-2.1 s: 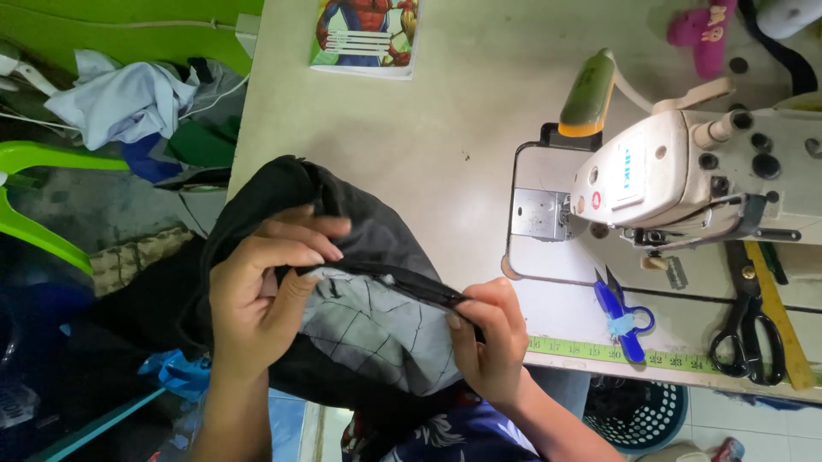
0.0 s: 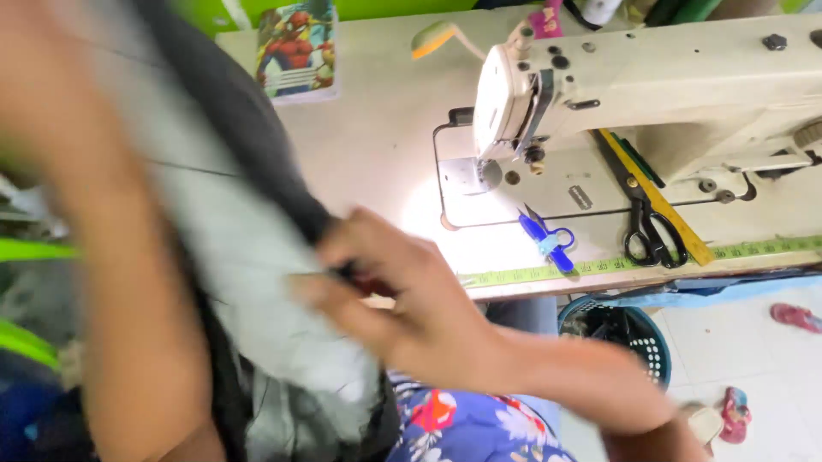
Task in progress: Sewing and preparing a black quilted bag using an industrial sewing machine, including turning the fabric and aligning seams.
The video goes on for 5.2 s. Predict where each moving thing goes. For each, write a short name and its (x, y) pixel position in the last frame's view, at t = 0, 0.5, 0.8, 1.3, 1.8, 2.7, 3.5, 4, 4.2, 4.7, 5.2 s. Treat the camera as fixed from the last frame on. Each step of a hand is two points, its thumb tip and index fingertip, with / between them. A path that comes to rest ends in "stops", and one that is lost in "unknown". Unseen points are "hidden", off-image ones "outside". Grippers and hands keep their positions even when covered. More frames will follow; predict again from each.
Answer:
black quilted bag with white lining: (244, 244) (312, 226) (330, 208) (326, 205) (331, 205) (333, 213) (335, 217) (334, 212) (338, 208) stops
left hand: (252, 46)/(271, 47) (460, 173)/(456, 172) (459, 164)/(456, 165) (454, 161)/(454, 159) (457, 164)/(457, 163) (464, 171)/(464, 169) (465, 172)/(464, 171) (465, 161)/(463, 163) (466, 154)/(464, 159) stops
right hand: (312, 287)/(336, 285) (464, 288)/(472, 296) (485, 231)/(483, 227) (471, 205)/(472, 195) (456, 213)/(468, 209) (475, 211)/(481, 210) (478, 207)/(471, 193) (481, 192)/(476, 179) stops

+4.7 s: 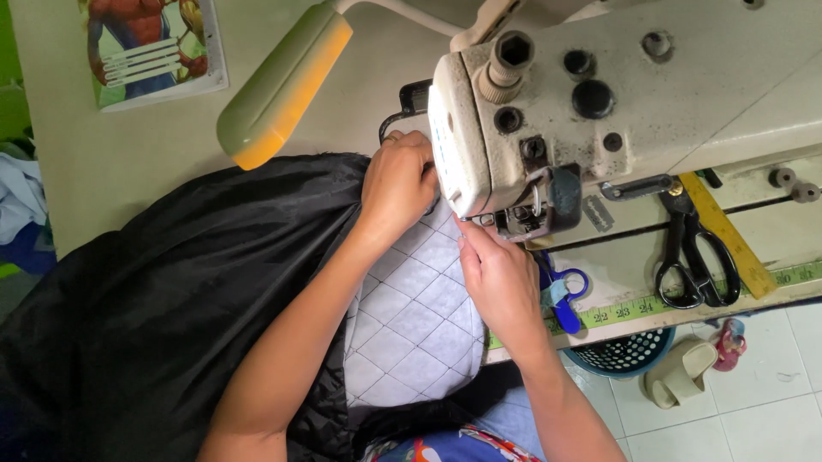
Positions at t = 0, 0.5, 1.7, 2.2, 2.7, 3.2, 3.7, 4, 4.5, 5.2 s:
black quilted bag with white lining: (244, 295) (245, 295) (246, 289) (245, 291) (249, 291) (273, 320) (297, 352) (288, 344) (272, 328) (283, 326)
left hand: (433, 168)/(435, 177) (435, 167)/(435, 174) (428, 150)/(427, 160) (428, 147)/(428, 155) (431, 141)/(427, 148) (477, 424)/(479, 402) (474, 452)/(465, 406) (380, 396)/(389, 369) (347, 343)/(345, 329) (379, 392)/(390, 372)
right hand: (463, 241)/(456, 218) (459, 240)/(453, 219) (470, 220)/(473, 237) (474, 217)/(483, 246) (472, 218)/(481, 235) (472, 407)/(474, 399) outside (515, 372)/(506, 326) (454, 359)/(453, 346) (479, 358)/(486, 334)

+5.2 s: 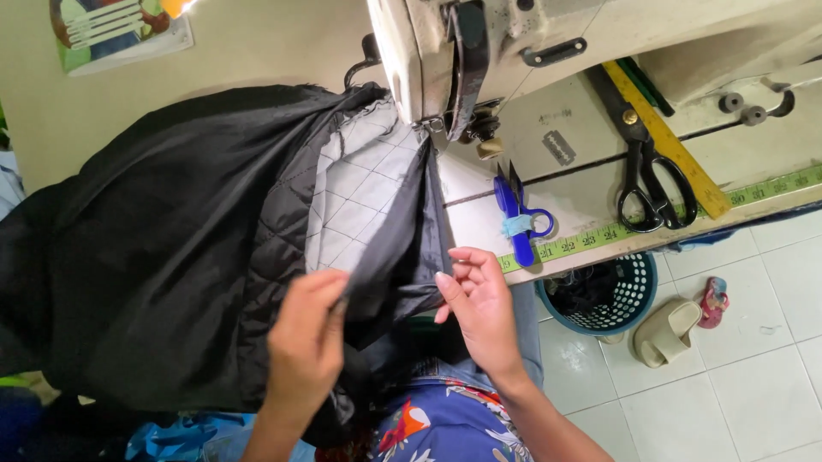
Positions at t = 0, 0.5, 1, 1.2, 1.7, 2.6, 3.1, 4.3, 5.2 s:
black quilted bag with white lining: (244, 246) (267, 258) (271, 252) (268, 253) (266, 241) (269, 238) (273, 235) (254, 225) (243, 197)
left hand: (341, 304)/(350, 285) (433, 303)/(445, 288) (447, 301)/(441, 307) (420, 286)/(439, 265) (440, 226)/(435, 235) (450, 257)/(448, 262) (460, 263)/(456, 266) (427, 230)/(446, 206) (416, 191)/(429, 170)
right hand: (440, 277)/(447, 258) (457, 285)/(449, 262) (458, 284)/(451, 261) (462, 285)/(450, 262) (464, 282)/(455, 271) (482, 230)/(460, 219) (482, 233)/(460, 221) (465, 253)/(443, 235) (455, 206)/(439, 197)

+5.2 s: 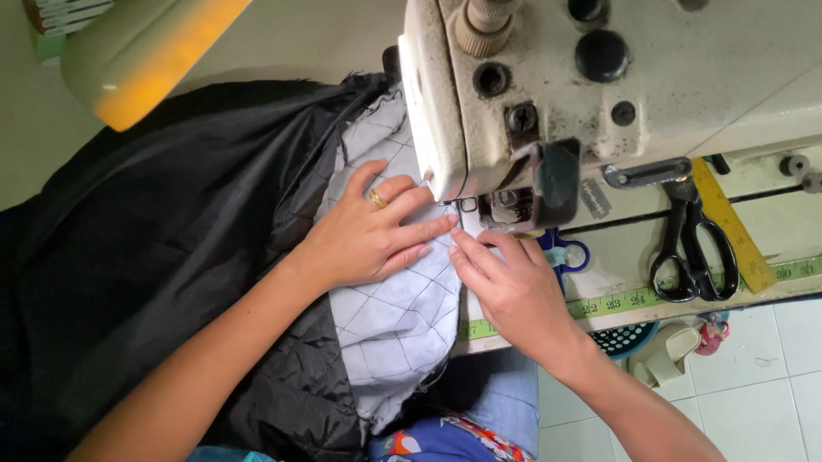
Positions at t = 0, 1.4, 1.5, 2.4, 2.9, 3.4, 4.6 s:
black quilted bag with white lining: (231, 244) (241, 245) (234, 251) (198, 330) (182, 337) (163, 316) (203, 334)
left hand: (432, 247)/(449, 222) (374, 419)/(346, 411) (375, 457)/(343, 422) outside outside (165, 455)/(177, 440) (294, 456)/outside
right hand: (475, 267)/(457, 252) (546, 306)/(530, 290) (501, 365)/(483, 349) outside outside (312, 399)/(315, 360) (393, 461)/(396, 459)

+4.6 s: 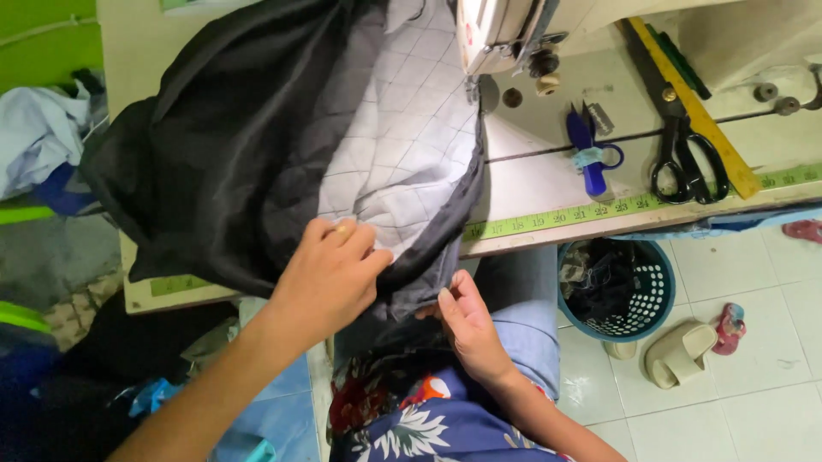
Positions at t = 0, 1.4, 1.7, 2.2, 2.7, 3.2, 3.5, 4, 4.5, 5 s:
black quilted bag with white lining: (302, 154) (243, 164) (230, 170) (233, 164) (228, 158) (222, 164) (226, 163) (224, 163) (222, 164) (243, 168)
left hand: (363, 266)/(369, 270) (311, 319)/(307, 302) (300, 305)/(297, 285) (311, 270)/(301, 266) (288, 265)/(284, 259) (285, 311)/(281, 301) (292, 292)/(291, 296) (296, 284)/(294, 284) (300, 280)/(299, 283) (362, 309)/(336, 295)
right hand: (441, 291)/(442, 295) (319, 265)/(303, 252) (332, 253)/(325, 252) (322, 254)/(317, 255) (306, 250)/(309, 243) (285, 237)/(291, 245) (294, 246)/(292, 250) (307, 271)/(301, 271) (315, 284)/(311, 280) (345, 303)/(343, 297)

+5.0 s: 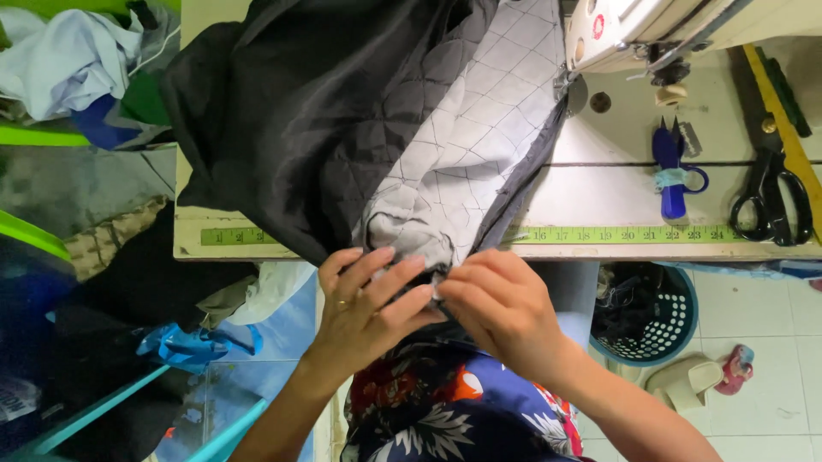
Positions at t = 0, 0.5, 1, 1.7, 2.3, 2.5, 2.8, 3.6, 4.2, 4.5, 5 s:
black quilted bag with white lining: (360, 139) (398, 142) (415, 139) (455, 102) (442, 108) (447, 109) (447, 111) (458, 115) (457, 116) (456, 118) (436, 120)
left hand: (446, 303)/(432, 286) (488, 286)/(473, 303) (504, 162)/(519, 154) (508, 84)/(506, 117) (553, 178)/(571, 164) (561, 179)/(569, 168) (553, 178)/(576, 172) (568, 166)/(568, 181) (578, 178)/(577, 180) (569, 180)/(579, 180) (557, 215)/(580, 191)
right hand: (446, 297)/(439, 289) (513, 337)/(499, 330) (559, 351)/(533, 335) (571, 326)/(553, 325) (552, 325)/(543, 324) (560, 324)/(551, 327) (558, 316)/(550, 321) (567, 313)/(561, 322) (568, 318)/(563, 322) (568, 320)/(565, 323) (569, 319)/(553, 319)

